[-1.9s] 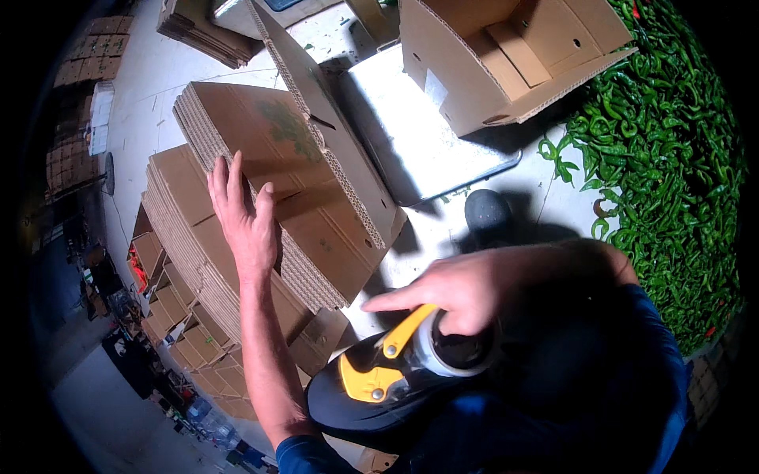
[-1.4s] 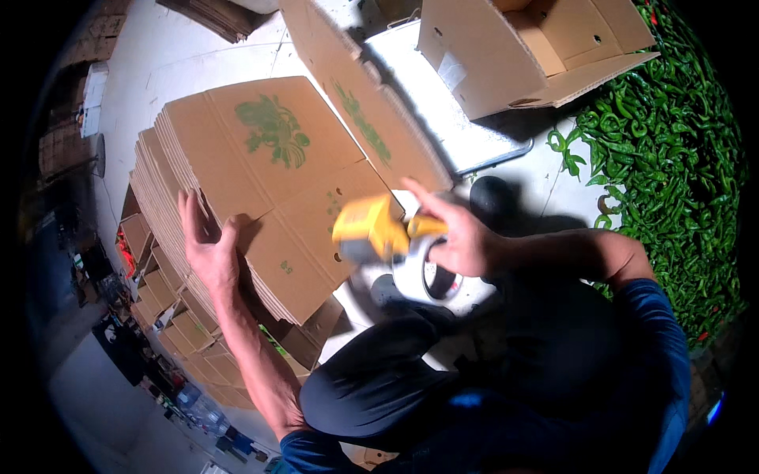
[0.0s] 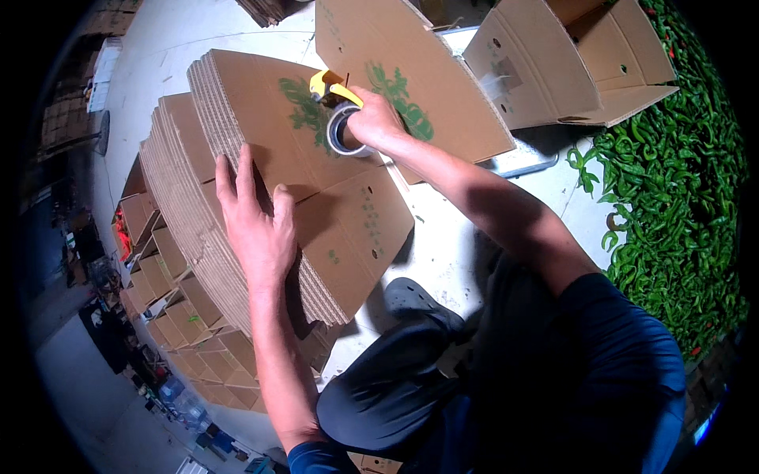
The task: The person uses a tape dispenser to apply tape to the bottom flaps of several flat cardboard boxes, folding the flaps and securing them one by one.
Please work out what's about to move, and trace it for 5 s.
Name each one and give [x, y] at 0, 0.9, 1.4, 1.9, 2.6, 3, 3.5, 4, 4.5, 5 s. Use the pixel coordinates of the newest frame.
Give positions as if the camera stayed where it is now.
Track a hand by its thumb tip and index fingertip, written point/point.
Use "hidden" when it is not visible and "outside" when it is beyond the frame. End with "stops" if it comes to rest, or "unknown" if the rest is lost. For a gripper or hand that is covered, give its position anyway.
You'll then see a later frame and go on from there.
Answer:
yellow tape dispenser with tape roll: [338, 110] [340, 121] [407, 228] [395, 200] [405, 326] [494, 297] [368, 141] [339, 135] [409, 233] [389, 239]
bundle of flat cardboard boxes: [302, 190] [307, 193] [304, 197] [310, 193] [295, 188] [303, 193] [295, 200] [299, 212] [308, 204] [302, 213]
flat cardboard box with green print: [314, 190] [323, 191] [323, 197] [330, 194] [322, 187] [402, 158] [443, 138] stops
flat cardboard box with green print: hidden hidden hidden hidden hidden [322, 183] [313, 193] [318, 201] [323, 194] [316, 209]
left hand: [274, 189]/[244, 147] [282, 201]/[248, 150] [267, 194]/[239, 156] [272, 186]/[243, 148] [280, 182]/[263, 137] [272, 188]/[254, 150] [255, 203]/[245, 160] [259, 194]/[246, 157] [258, 179]/[242, 145] [259, 190]/[243, 158]
right hand: [356, 116]/[349, 88] [358, 125]/[339, 108] [432, 224]/[402, 201] [404, 177]/[397, 183] [423, 282]/[323, 275] [465, 249]/[481, 244] [374, 156]/[372, 148] [365, 144]/[344, 137] [430, 234]/[399, 218] [381, 226]/[378, 226]

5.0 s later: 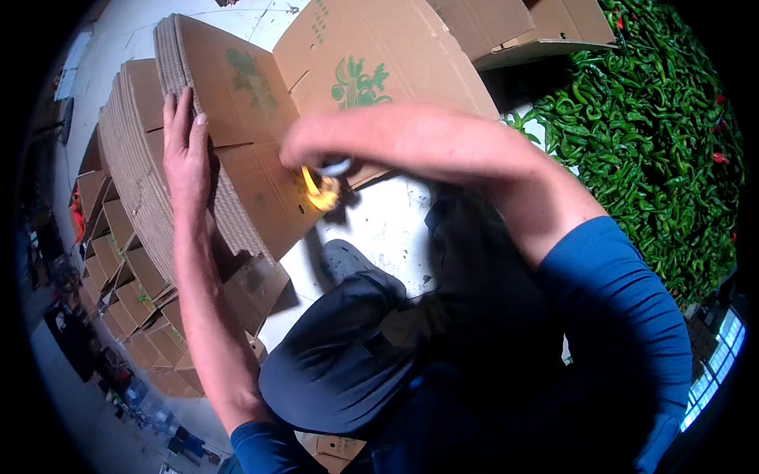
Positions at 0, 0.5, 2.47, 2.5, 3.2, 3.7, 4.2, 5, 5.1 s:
yellow tape dispenser with tape roll: [325, 180] [309, 214] [327, 180] [336, 188] [325, 270] [283, 85] [285, 67] [272, 75] [285, 100]
bundle of flat cardboard boxes: [237, 142] [212, 130] [227, 135] [229, 134] [218, 126] [233, 128] [229, 135] [240, 138] [236, 141]
flat cardboard box with green print: [253, 142] [259, 99] [383, 70] [383, 70] [383, 70] [383, 70] hidden hidden hidden
flat cardboard box with green print: hidden hidden [234, 132] [235, 131] [244, 108] [320, 71] [379, 60] stops
left hand: [199, 117]/[190, 89] [234, 91]/[203, 71] [189, 111]/[181, 89] [187, 115]/[181, 92] [225, 84]/[201, 63] [190, 114]/[181, 83] [183, 128]/[175, 95] [185, 128]/[174, 95] [181, 132]/[169, 99]
right hand: [317, 167]/[314, 166] [330, 175]/[240, 174] [328, 157]/[324, 159] [333, 164]/[329, 168] [366, 273]/[313, 216] [295, 87]/[290, 96] [298, 72]/[290, 55] [290, 79]/[278, 72] [308, 107]/[300, 102]

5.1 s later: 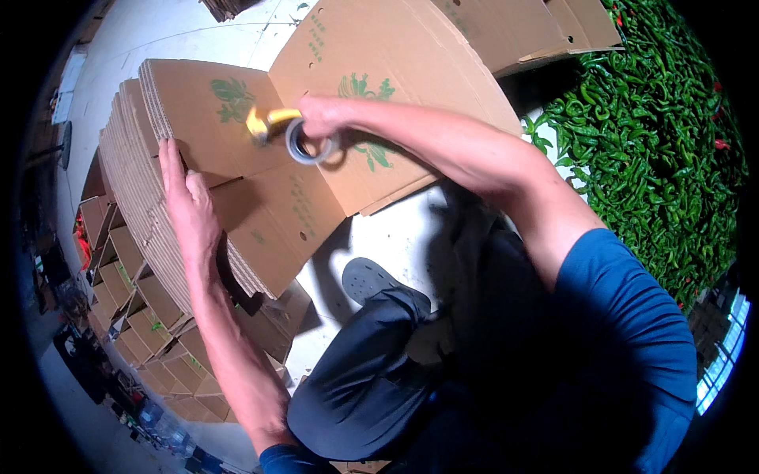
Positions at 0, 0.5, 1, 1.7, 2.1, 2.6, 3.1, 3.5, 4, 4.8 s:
yellow tape dispenser with tape roll: [288, 130] [327, 172] [356, 231] [388, 318] [411, 290] [297, 110] [290, 101] [260, 112] [328, 202] [311, 184]
bundle of flat cardboard boxes: [247, 178] [244, 175] [243, 171] [231, 175] [249, 157] [236, 168] [233, 177] stops
flat cardboard box with green print: [254, 175] [253, 173] [256, 170] [267, 163] [308, 121] [334, 100] [373, 89] stops
flat cardboard box with green print: hidden hidden hidden hidden [264, 148] [239, 171] [226, 183] [226, 175] [237, 179] [254, 166]
left hand: [187, 172]/[170, 137] [184, 167]/[169, 134] [189, 158]/[175, 124] [214, 143]/[186, 122] [215, 139]/[192, 114] [205, 167]/[174, 129] [201, 184]/[173, 141] [200, 186]/[173, 144] [200, 181]/[172, 144] [202, 174]/[175, 139]
right hand: [313, 136]/[303, 131] [336, 160]/[331, 166] [356, 198]/[359, 200] [393, 282]/[318, 305] [432, 259]/[352, 222] [319, 131]/[315, 122] [299, 111]/[294, 103] [278, 113]/[266, 105] [346, 208]/[326, 201] [316, 168]/[319, 165]

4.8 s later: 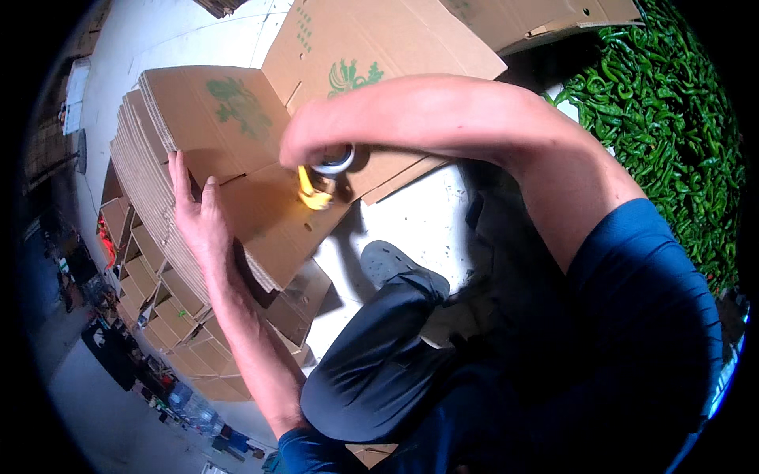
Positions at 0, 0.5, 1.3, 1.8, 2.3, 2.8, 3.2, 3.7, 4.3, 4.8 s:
yellow tape dispenser with tape roll: [320, 175] [370, 220] [414, 234] [297, 94] [281, 91] [307, 152] [349, 199] [333, 232] [392, 242] [320, 292]
bundle of flat cardboard boxes: [243, 175] [236, 178] [242, 173] [241, 178] [238, 177] [240, 179] [241, 179] [238, 189] [230, 213] [223, 179]
flat cardboard box with green print: [250, 174] [233, 175] [258, 118] [308, 106] [332, 78] stops
flat cardboard box with green print: hidden hidden [248, 170] [247, 177] [243, 176] [244, 178] [245, 179] [243, 187] [246, 170] [253, 152]
left hand: [209, 179]/[179, 150] [208, 192]/[184, 146] [212, 179]/[185, 153] [210, 187]/[172, 167] [213, 184]/[174, 167] [214, 186]/[176, 168] [210, 187]/[173, 171] [214, 193]/[174, 174] [210, 182]/[191, 152] [227, 166]/[197, 139]
right hand: [325, 159]/[327, 156] [389, 203]/[339, 220] [438, 212]/[370, 173] [309, 109]/[306, 109] [291, 94]/[280, 85] [325, 149]/[322, 148] [370, 192]/[355, 197] [346, 219]/[338, 197] [420, 222]/[359, 241] [341, 305]/[312, 285]

